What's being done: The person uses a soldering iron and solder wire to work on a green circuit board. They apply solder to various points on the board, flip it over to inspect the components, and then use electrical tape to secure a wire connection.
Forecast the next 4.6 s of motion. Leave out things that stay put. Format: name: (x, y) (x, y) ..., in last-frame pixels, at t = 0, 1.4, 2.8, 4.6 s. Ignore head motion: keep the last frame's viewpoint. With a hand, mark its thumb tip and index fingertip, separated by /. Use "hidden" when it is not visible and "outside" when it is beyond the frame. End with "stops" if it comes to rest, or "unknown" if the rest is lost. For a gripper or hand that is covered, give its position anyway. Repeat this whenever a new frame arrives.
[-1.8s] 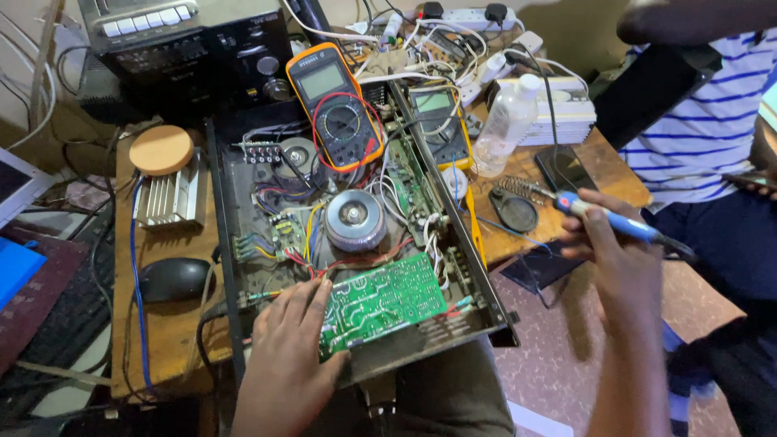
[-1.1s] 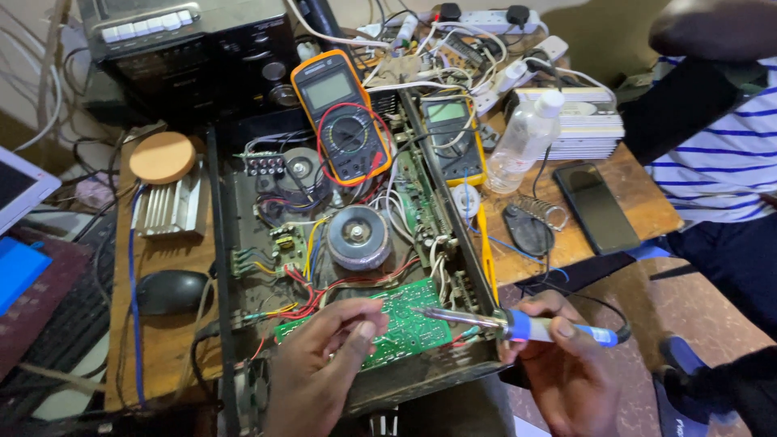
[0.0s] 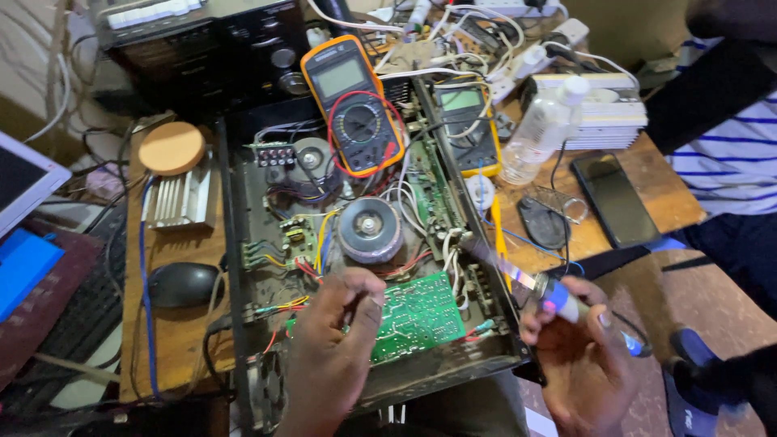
blue and grey soldering iron: (559, 299) (547, 258) (462, 305) (513, 281)
white spool of solder wire: (481, 192) (464, 172) (374, 405) hidden
left hand: (378, 298)/(383, 297) (449, 184)/(462, 169) (344, 394)/(356, 384) outside
right hand: (600, 315)/(569, 286) (562, 280)/(554, 256) (463, 385)/(463, 337) (490, 330)/(522, 303)

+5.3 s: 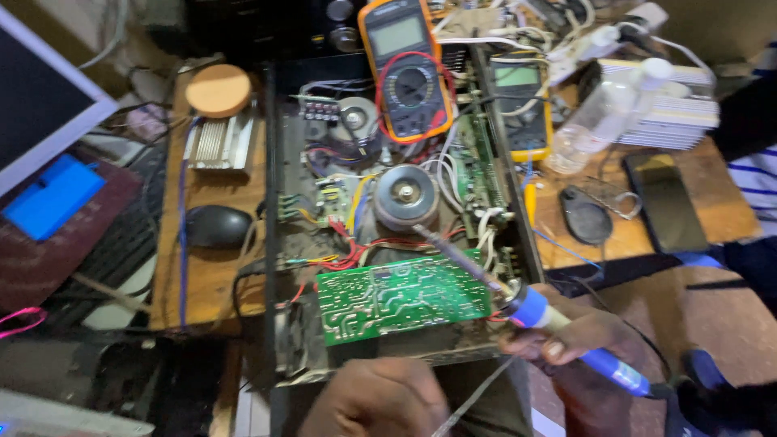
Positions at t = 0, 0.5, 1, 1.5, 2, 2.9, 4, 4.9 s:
blue and grey soldering iron: (543, 317) (561, 281) (546, 297) (513, 286) (526, 281) (509, 314) (526, 331) (520, 301)
white spool of solder wire: hidden hidden hidden (434, 379) (439, 375) (437, 396) (390, 396) (365, 303)
right hand: (553, 356)/(548, 341) (546, 319)/(570, 314) (521, 365)/(552, 342) (493, 341)/(518, 322) (509, 335)/(532, 313) (504, 359)/(471, 343) (535, 381)/(508, 356) (537, 300)/(528, 283)

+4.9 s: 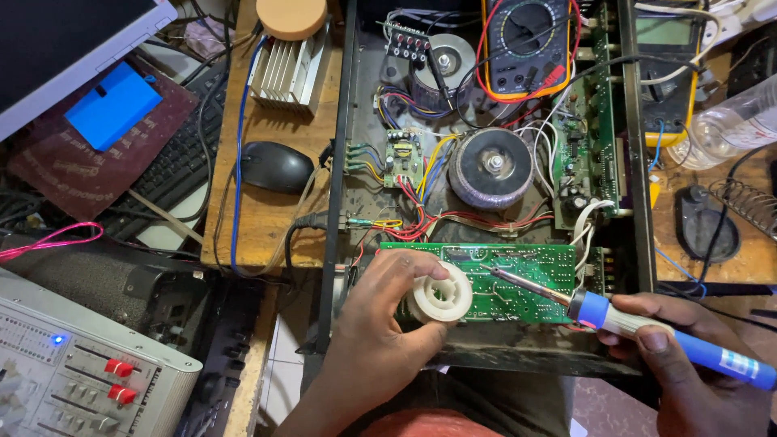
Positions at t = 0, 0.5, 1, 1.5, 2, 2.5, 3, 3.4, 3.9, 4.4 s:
blue and grey soldering iron: (617, 320) (614, 316) (613, 312) (613, 311) (606, 310) (623, 312) (630, 325) (592, 343) (638, 329) (633, 358)
white spool of solder wire: (439, 294) (441, 285) (449, 297) (431, 295) (422, 295) (458, 284) (422, 299) (508, 371) (538, 424) hidden
left hand: (446, 313)/(443, 283) (445, 309)/(453, 273) (460, 318)/(459, 277) (450, 314)/(461, 278) (446, 311)/(449, 282) (467, 293)/(464, 258) (467, 310)/(461, 289) (558, 387)/(536, 356) (539, 421)/(564, 391) (435, 299)/(435, 301)
right hand: (644, 326)/(629, 301) (635, 317)/(619, 298) (631, 315)/(618, 299) (630, 315)/(627, 297) (627, 311)/(615, 298) (650, 315)/(638, 299) (660, 331)/(643, 307) (576, 394)/(575, 383) (627, 395)/(629, 372) (681, 392)/(638, 357)

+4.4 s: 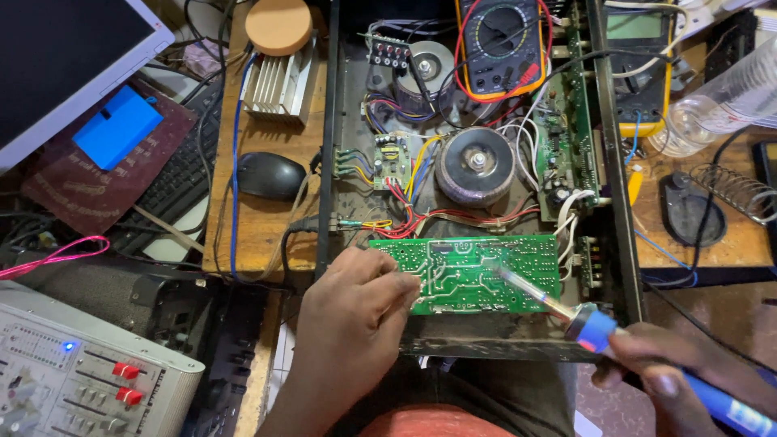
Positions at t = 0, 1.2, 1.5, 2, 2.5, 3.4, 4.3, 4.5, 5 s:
blue and grey soldering iron: (614, 342) (576, 325) (574, 322) (573, 321) (575, 322) (572, 323) (570, 325) (570, 323) (593, 336)
left hand: (421, 293)/(422, 295) (444, 261)/(441, 271) (443, 262)/(441, 270) (443, 260)/(440, 270) (445, 260)/(442, 268) (413, 285)/(415, 290) stops
right hand: (659, 372)/(620, 342) (589, 341)/(570, 297) (591, 343)/(570, 296) (590, 343)/(570, 296) (590, 342)/(570, 294) (589, 347)/(572, 299) (590, 353)/(574, 299) (588, 351)/(573, 300) (618, 366)/(593, 310)

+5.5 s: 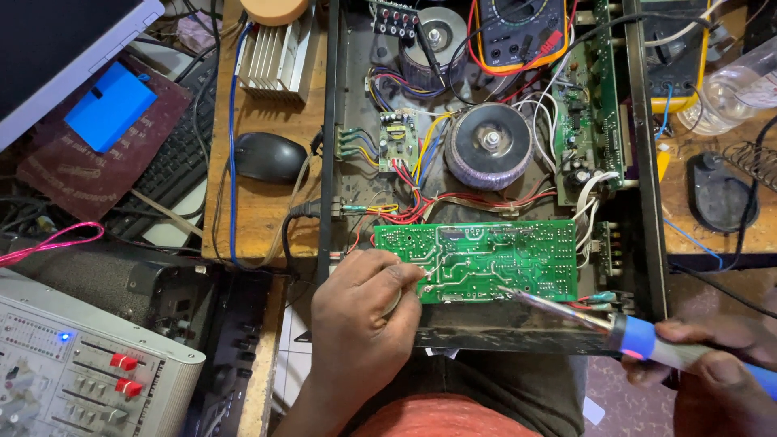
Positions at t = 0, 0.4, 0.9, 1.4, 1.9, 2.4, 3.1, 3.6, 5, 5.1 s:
blue and grey soldering iron: (656, 347) (587, 317) (585, 311) (580, 313) (582, 314) (582, 313) (613, 316) stops
right hand: (712, 359)/(666, 325) (618, 329)/(595, 294) (614, 321)/(594, 289) (607, 321)/(588, 290) (610, 320)/(588, 291) (609, 321)/(590, 291) (657, 325)/(626, 297) (664, 324)/(631, 301) (656, 326)/(623, 303) (656, 328)/(623, 304)

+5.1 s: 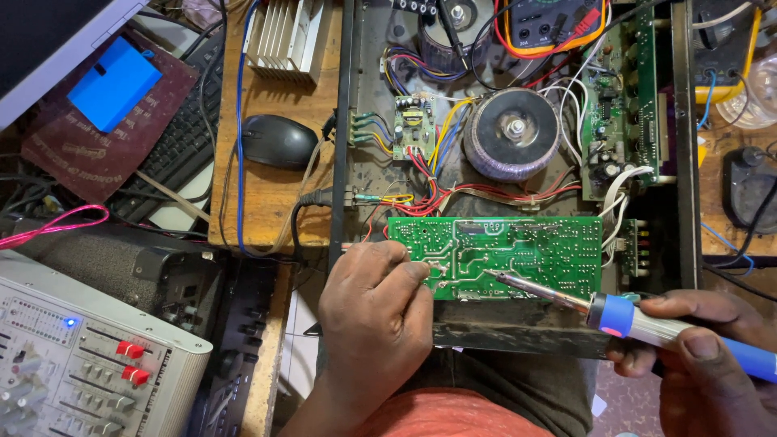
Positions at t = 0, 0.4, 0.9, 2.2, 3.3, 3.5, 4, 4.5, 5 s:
blue and grey soldering iron: (640, 324) (683, 345) (750, 338) (773, 338) outside outside outside hidden hidden
white spool of solder wire: hidden hidden hidden (426, 320) (426, 319) (421, 318) (411, 321) (230, 209) (258, 214)
left hand: (417, 272)/(428, 277) (415, 275)/(429, 278) (417, 290)/(439, 290) (462, 302)/(466, 297) (460, 300)/(462, 295) (456, 302)/(460, 296) (449, 299)/(457, 298) (249, 197)/(247, 176) (264, 201)/(266, 186)
right hand: (691, 335)/(652, 307) (743, 344)/(698, 338) outside outside outside outside outside (727, 258)/(716, 241) (695, 276)/(681, 253)

